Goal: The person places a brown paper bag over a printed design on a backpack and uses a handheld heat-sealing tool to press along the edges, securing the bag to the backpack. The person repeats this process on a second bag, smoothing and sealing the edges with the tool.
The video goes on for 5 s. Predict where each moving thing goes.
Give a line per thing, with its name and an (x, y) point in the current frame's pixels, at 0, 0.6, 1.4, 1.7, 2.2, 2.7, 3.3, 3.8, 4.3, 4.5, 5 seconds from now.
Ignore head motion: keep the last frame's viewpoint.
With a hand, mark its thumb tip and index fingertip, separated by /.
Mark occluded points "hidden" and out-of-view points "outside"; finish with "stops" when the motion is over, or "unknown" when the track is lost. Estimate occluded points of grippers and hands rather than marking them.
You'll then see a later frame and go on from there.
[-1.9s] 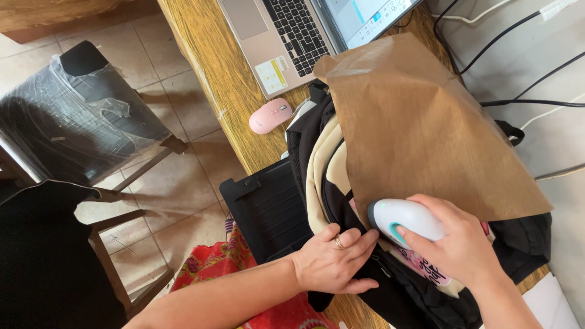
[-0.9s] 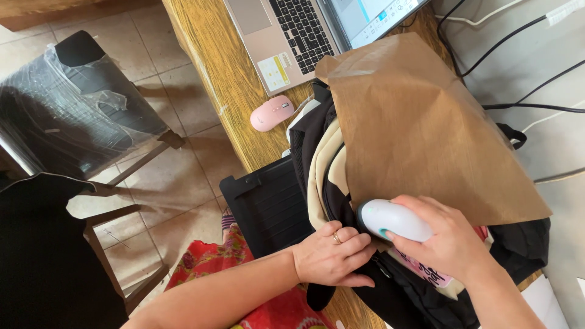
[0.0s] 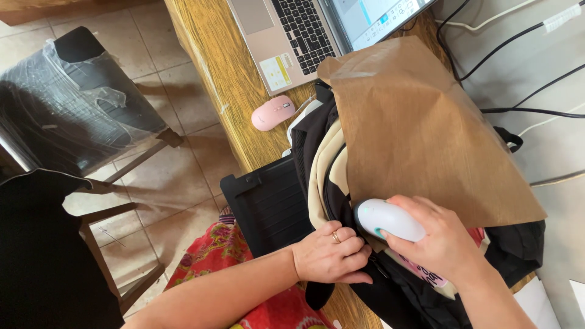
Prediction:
white and teal mini heat press: (391, 222) (392, 222) (391, 222) (393, 221) (404, 217) (395, 213) (387, 208) (384, 203) stops
right hand: (385, 234)/(392, 201) (386, 235)/(393, 201) (386, 235)/(392, 202) (389, 234)/(395, 200) (401, 229)/(410, 197) (390, 226)/(396, 193) (385, 220)/(383, 190) (388, 217)/(378, 189) (387, 216)/(373, 188) stops

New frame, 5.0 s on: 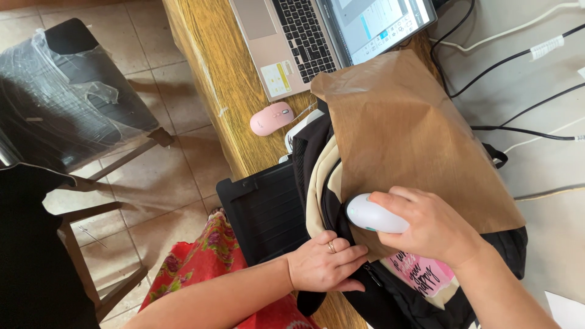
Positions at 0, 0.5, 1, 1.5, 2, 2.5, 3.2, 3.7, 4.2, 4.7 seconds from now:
white and teal mini heat press: (379, 214) (466, 231) (517, 271) (517, 262) (489, 239) (421, 214) (397, 216) (402, 214) (401, 215) (398, 222)
brown paper sheet: (406, 148) (406, 148) (415, 136) (420, 137) (419, 143) (416, 146) stops
left hand: (366, 290)/(364, 256) (379, 283)/(383, 252) (387, 187)/(419, 196) (390, 201)/(422, 208) (375, 224)/(406, 230) (356, 246)/(385, 247) (349, 257)/(361, 234) (349, 250)/(355, 238) (352, 248)/(357, 235) (349, 264)/(363, 249)
right hand: (385, 228)/(371, 201) (461, 243)/(480, 215) (513, 282)/(541, 254) (516, 277)/(546, 246) (484, 251)/(504, 217) (416, 223)/(427, 194) (389, 224)/(395, 194) (397, 220)/(404, 192) (397, 222)/(405, 194) (393, 229)/(400, 199)

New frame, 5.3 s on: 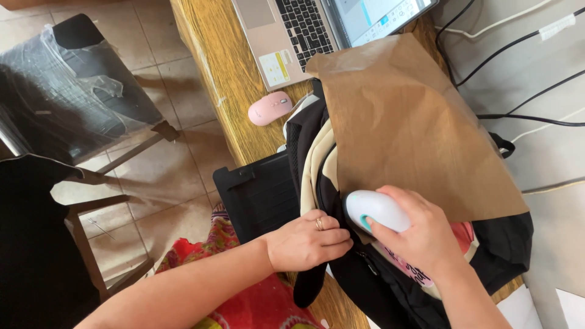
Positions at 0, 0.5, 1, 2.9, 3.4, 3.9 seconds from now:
white and teal mini heat press: (378, 213) (376, 213) (380, 217) hidden hidden (516, 259)
brown paper sheet: (406, 133) (406, 133) (406, 133) (425, 130) (429, 120) (411, 132)
left hand: (342, 246)/(351, 242) (342, 247)/(350, 241) (341, 246)/(352, 242) (419, 176)/(432, 176) (413, 146)/(439, 153) (363, 257)/(372, 231)

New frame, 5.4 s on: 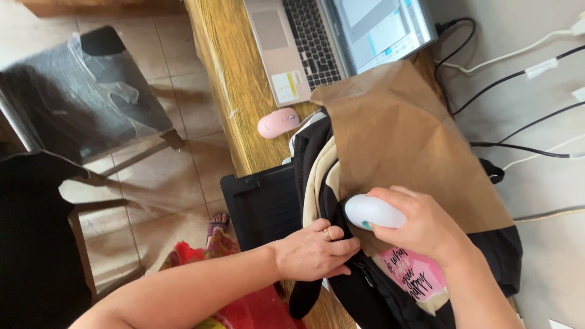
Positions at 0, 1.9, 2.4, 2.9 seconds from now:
white and teal mini heat press: (376, 213) hidden (526, 316) (526, 316)
brown paper sheet: (402, 154) (479, 272) hidden hidden
left hand: (350, 271)/(358, 246) outside outside (323, 192)/(291, 148)
right hand: (376, 227)/(370, 197) outside unknown

